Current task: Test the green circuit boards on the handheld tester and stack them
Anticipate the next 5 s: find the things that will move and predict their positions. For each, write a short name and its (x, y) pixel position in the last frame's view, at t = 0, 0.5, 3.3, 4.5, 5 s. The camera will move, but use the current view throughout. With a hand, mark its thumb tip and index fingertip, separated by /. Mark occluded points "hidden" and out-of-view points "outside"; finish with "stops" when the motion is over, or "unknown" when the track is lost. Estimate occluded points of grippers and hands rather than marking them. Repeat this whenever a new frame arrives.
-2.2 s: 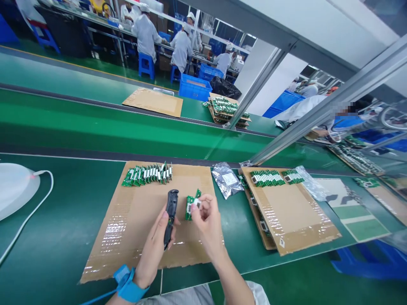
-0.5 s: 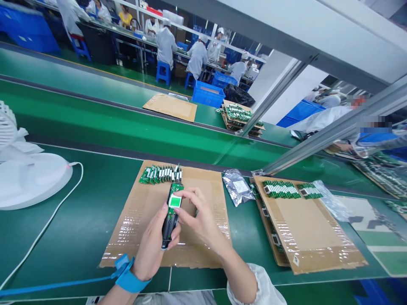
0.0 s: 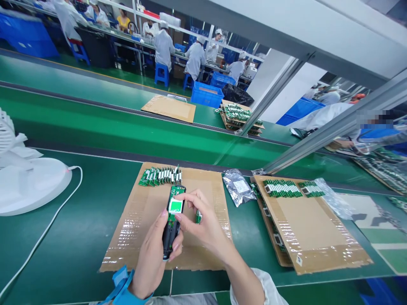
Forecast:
black handheld tester: (170, 231) (170, 234) hidden (172, 223) (173, 228)
right hand: (177, 215)/(174, 200) (179, 217)/(175, 203) (234, 183)/(233, 181) (178, 207)/(176, 194) (180, 210)/(176, 195)

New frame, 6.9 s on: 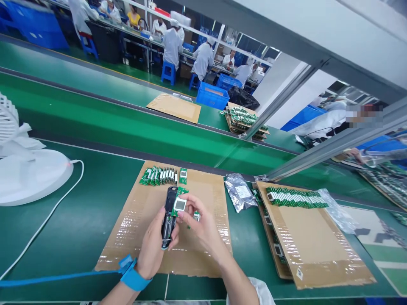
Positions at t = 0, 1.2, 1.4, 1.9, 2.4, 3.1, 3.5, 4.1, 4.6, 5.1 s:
black handheld tester: (169, 219) (182, 223) (179, 220) (183, 225) (181, 224) (174, 222) (170, 221) (169, 220) (173, 217) (176, 230)
green circuit board with display: (180, 203) (201, 210) (216, 208) (206, 217) (203, 218) (204, 226) stops
green circuit board with display: (183, 176) (183, 176) (183, 176) (183, 176) (183, 176) (183, 176) (190, 182) (207, 188) (212, 193) (188, 210)
left hand: (165, 207)/(178, 221) (180, 219)/(183, 221) (179, 215)/(184, 213) (183, 217)/(191, 219) (180, 215)/(191, 220) (173, 213)/(183, 217) (168, 212)/(179, 218) (166, 212)/(178, 218) (169, 206)/(185, 215) (175, 208)/(185, 225)
right hand: (180, 212)/(179, 197) (184, 214)/(189, 207) (201, 210)/(204, 211) (198, 220)/(200, 215) (197, 220)/(199, 214) (193, 193)/(196, 188) (193, 184)/(194, 179) (206, 189)/(203, 184) (209, 190)/(207, 186) (183, 213)/(181, 201)

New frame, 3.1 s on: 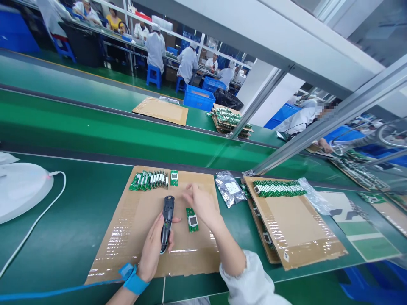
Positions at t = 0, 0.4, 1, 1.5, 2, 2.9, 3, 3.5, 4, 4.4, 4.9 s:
black handheld tester: (167, 224) (163, 223) (162, 222) (165, 218) (168, 230) (167, 237) (167, 237) (174, 217) (161, 217) stops
green circuit board with display: (174, 178) (181, 183) (197, 187) (201, 190) (176, 207) (176, 211) (176, 211) (199, 204) (193, 216) (189, 216) (189, 216)
green circuit board with display: hidden hidden hidden hidden hidden hidden hidden hidden hidden (168, 179) (169, 205)
left hand: (165, 215)/(176, 218) (160, 214)/(172, 219) (158, 214)/(171, 220) (160, 208)/(176, 215) (166, 209)/(177, 224) (165, 214)/(175, 232) (165, 215)/(175, 231) (172, 213)/(178, 214) (159, 212)/(168, 219) (154, 213)/(165, 220) (156, 208)/(170, 217)
right hand: (184, 194)/(187, 188) (184, 184)/(185, 180) (197, 188)/(194, 184) (199, 188)/(197, 184) (174, 213)/(172, 201) (171, 221)/(171, 202) (171, 220)/(171, 202) (190, 209)/(196, 205) (186, 215)/(193, 207) (169, 181)/(167, 168) (170, 212)/(168, 199)

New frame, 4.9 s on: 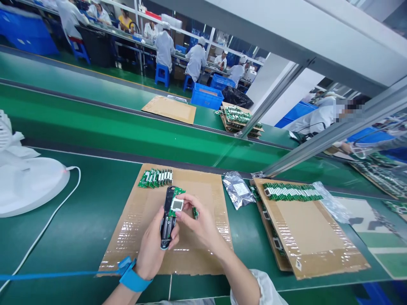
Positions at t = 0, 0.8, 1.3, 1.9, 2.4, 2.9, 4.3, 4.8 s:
black handheld tester: (168, 219) (172, 226) (172, 230) (172, 231) (172, 232) (182, 219) (162, 219) (168, 228)
green circuit board with display: (177, 203) (176, 204) (177, 206) (177, 207) (177, 209) (203, 210) hidden hidden
left hand: (165, 206)/(178, 216) (167, 207)/(181, 220) (169, 210)/(178, 226) (171, 211)/(181, 224) (172, 212)/(180, 227) (182, 217)/(184, 212) (160, 206)/(171, 215) (165, 210)/(174, 225)
right hand: (178, 211)/(176, 197) (178, 212)/(175, 200) (178, 214)/(175, 201) (178, 216)/(175, 201) (178, 216)/(176, 203) (200, 210)/(204, 209) (169, 212)/(168, 196) (171, 215)/(170, 200)

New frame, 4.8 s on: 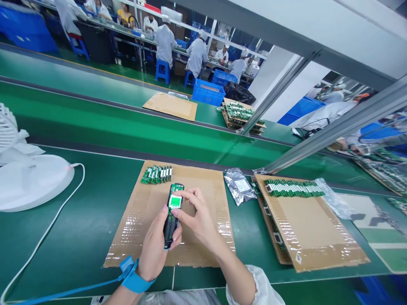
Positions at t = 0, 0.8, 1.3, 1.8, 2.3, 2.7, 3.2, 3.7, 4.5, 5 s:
black handheld tester: (170, 222) (174, 227) (178, 213) (168, 210) (161, 212) (166, 219) (172, 222) (173, 230) (178, 212) (184, 219)
green circuit board with display: (176, 201) (181, 203) (212, 202) (204, 215) (204, 215) (204, 215) (204, 215) (204, 215) hidden hidden
green circuit board with display: hidden hidden hidden hidden (176, 174) (172, 199) (178, 201) (179, 205) (206, 198) (208, 210)
left hand: (168, 205)/(177, 220) (172, 208)/(185, 218) (177, 210)/(183, 209) (166, 206)/(175, 210) (158, 204)/(170, 211) (163, 202)/(177, 209) (170, 205)/(181, 218) (171, 211)/(182, 225) (177, 209)/(183, 210) (185, 209)/(193, 211)
right hand: (174, 209)/(173, 195) (178, 213)/(176, 197) (205, 204)/(208, 203) (194, 194)/(201, 189) (176, 176)/(176, 167) (174, 208)/(171, 194) (177, 208)/(176, 196) (180, 215)/(177, 199) (201, 203)/(204, 198) (212, 206)/(209, 204)

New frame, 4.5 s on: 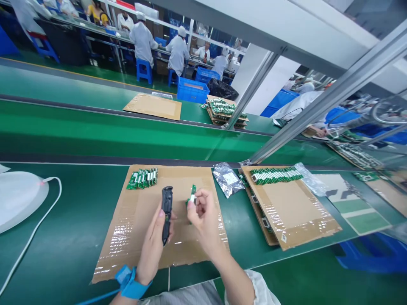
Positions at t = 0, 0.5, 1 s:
black handheld tester: (167, 214) (174, 220) (153, 212)
green circuit board with display: (193, 197) (198, 208) (180, 222)
left hand: (165, 211)/(172, 211) (174, 210)/(183, 211) (150, 207)/(162, 203)
right hand: (188, 201)/(191, 196) (200, 203)/(199, 201) (178, 230)/(178, 207)

